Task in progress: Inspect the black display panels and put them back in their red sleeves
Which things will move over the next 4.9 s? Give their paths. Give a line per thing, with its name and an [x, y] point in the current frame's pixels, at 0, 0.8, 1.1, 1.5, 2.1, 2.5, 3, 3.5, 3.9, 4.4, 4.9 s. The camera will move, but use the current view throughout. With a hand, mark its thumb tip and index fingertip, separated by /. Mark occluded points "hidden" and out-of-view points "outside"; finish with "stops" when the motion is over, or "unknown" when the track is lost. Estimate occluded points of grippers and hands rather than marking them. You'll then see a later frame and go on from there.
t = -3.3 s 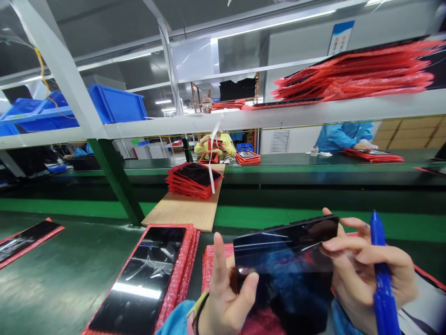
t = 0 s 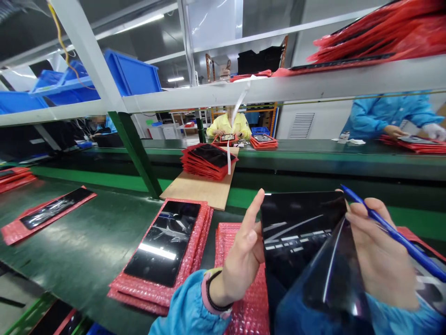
black display panel: [312, 270] [265, 287] [252, 291] [250, 289] [252, 287] [185, 246] [165, 239] stops
red bubble-wrap sleeve: [249, 302] [249, 302] [249, 302] [249, 302] [255, 297] [185, 257] [166, 248] stops
black display panel: hidden hidden hidden hidden hidden [252, 291] [252, 291] [252, 291] [252, 291] [257, 286] [268, 233]
blue pen: [394, 233] [315, 239] [306, 235] [311, 255] [290, 285] [315, 298] [303, 293] [298, 301] [301, 296] [313, 292] [394, 281]
right hand: [344, 212]/[367, 205] [300, 225]/[298, 222] [292, 225]/[290, 221] [290, 242]/[292, 230] [269, 272]/[264, 257] [287, 269]/[281, 261] [283, 270]/[268, 267] [264, 295]/[282, 311] [267, 292]/[285, 308] [283, 274]/[279, 291] [323, 228]/[302, 221]

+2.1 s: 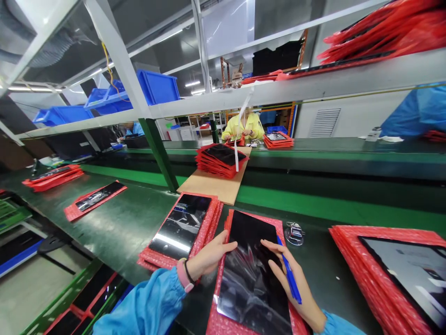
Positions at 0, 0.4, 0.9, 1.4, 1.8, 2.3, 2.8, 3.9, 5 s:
black display panel: [252, 268] [196, 230] [181, 223] [181, 219] stops
red bubble-wrap sleeve: [254, 275] [196, 238] [181, 230] [181, 223] stops
black display panel: hidden [253, 273] [253, 273] [253, 273] [253, 273] [257, 268] [267, 220] [267, 209] [284, 209]
blue pen: [289, 272] [312, 284] [300, 279] [296, 287] [300, 283] [309, 278] [383, 267] [351, 247] [359, 250]
left hand: [239, 245]/[237, 238] [190, 217]/[192, 202] [177, 209]/[179, 200] [228, 256]/[229, 247] [228, 251]/[228, 240] [251, 253]/[249, 235] [248, 200]/[246, 189] [248, 193]/[243, 176] [278, 259]/[305, 265]
right hand: [270, 259]/[267, 246] [286, 257]/[282, 251] [282, 257]/[270, 255] [264, 278]/[280, 294] [267, 276]/[283, 292] [281, 259]/[278, 276] [319, 218]/[301, 213] [296, 203]/[312, 224] [330, 222]/[294, 202]

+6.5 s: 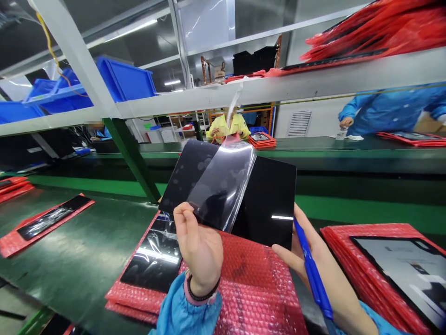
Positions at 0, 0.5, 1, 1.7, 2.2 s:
black display panel: [230, 195] [238, 203] [237, 218] [264, 247] [260, 245]
blue pen: [312, 270] [345, 288] [412, 310] [364, 289] [314, 281]
left hand: [185, 210]/[190, 206] [183, 197]/[185, 196] [182, 195]/[183, 196] [200, 205]/[209, 205] [209, 214]/[216, 214]
right hand: [272, 238]/[284, 195] [281, 244]/[280, 225] [306, 238]/[302, 268] [288, 236]/[276, 212] [277, 254]/[299, 202]

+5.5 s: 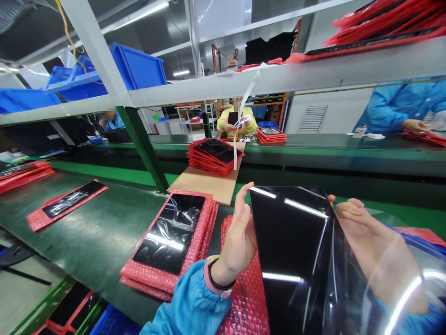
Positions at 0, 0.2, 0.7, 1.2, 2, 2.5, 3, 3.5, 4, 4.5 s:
black display panel: [303, 265] [308, 263] [310, 262] [270, 287] [257, 288] [255, 288] [226, 269] [168, 236] stops
red bubble-wrap sleeve: [245, 298] [245, 298] [245, 298] [245, 298] [245, 298] [270, 311] [230, 282] [169, 243] stops
blue pen: [408, 242] [402, 236] [407, 249] [353, 238] [319, 264] [296, 288] [331, 282] [313, 294] [306, 300] [307, 295]
left hand: [247, 201]/[250, 183] [242, 204]/[254, 187] [270, 235]/[260, 191] [241, 221]/[233, 203] [226, 248]/[225, 238] [234, 259]/[223, 258] [210, 240]/[209, 218] [163, 219]/[164, 211] [210, 245]/[210, 233] [228, 263]/[223, 251]
right hand: [345, 211]/[356, 204] [345, 215]/[361, 199] [339, 220]/[364, 202] [320, 214]/[324, 205] [296, 236]/[296, 228] [270, 262]/[269, 251] [307, 249]/[288, 241] [279, 271]/[279, 270] [272, 293]/[289, 310] [273, 287]/[290, 305]

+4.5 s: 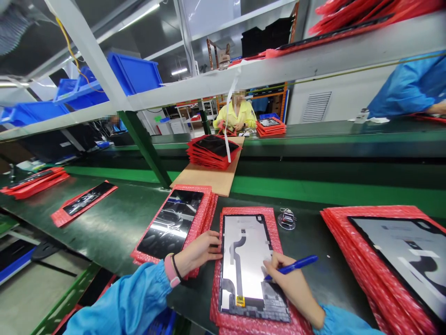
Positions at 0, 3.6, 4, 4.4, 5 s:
black display panel: [171, 224] [259, 186] [234, 173] [237, 182] [234, 199]
black display panel: [251, 263] [256, 182] [230, 169] [234, 177] [232, 195]
blue pen: [293, 266] hidden [295, 216] [318, 229] [354, 245]
left hand: [224, 243]/[220, 235] [210, 177]/[212, 177] [191, 186]/[198, 188] [189, 178]/[192, 182] [187, 178]/[187, 185]

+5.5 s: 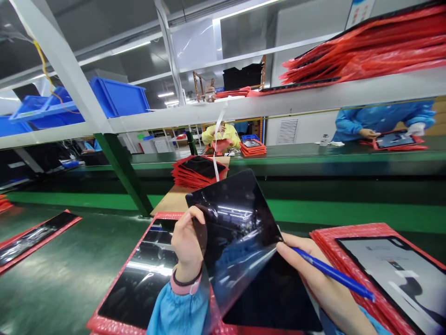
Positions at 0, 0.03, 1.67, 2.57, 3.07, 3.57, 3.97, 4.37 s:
black display panel: [247, 259] [250, 260] [281, 264] [273, 267] [268, 265] [267, 270] [264, 274] [267, 271]
black display panel: [247, 259] [250, 260] [281, 264] [273, 267] [268, 265] [267, 270] [264, 274] [267, 271]
blue pen: [331, 272] [328, 273] [373, 257] [341, 245] [331, 238] [322, 230] [335, 240] [327, 236]
left hand: [190, 213]/[201, 224] [191, 214]/[203, 225] [237, 266]/[201, 234] [217, 286]/[214, 218] [212, 264]/[228, 221] [202, 226]/[211, 203] [205, 220]/[211, 198] [206, 224]/[211, 201]
right hand: [275, 240]/[265, 246] [272, 243]/[263, 249] [319, 245]/[352, 249] [304, 223]/[317, 222] [295, 220]/[306, 215] [299, 219]/[306, 218] [302, 229]/[311, 219] [291, 224]/[307, 212]

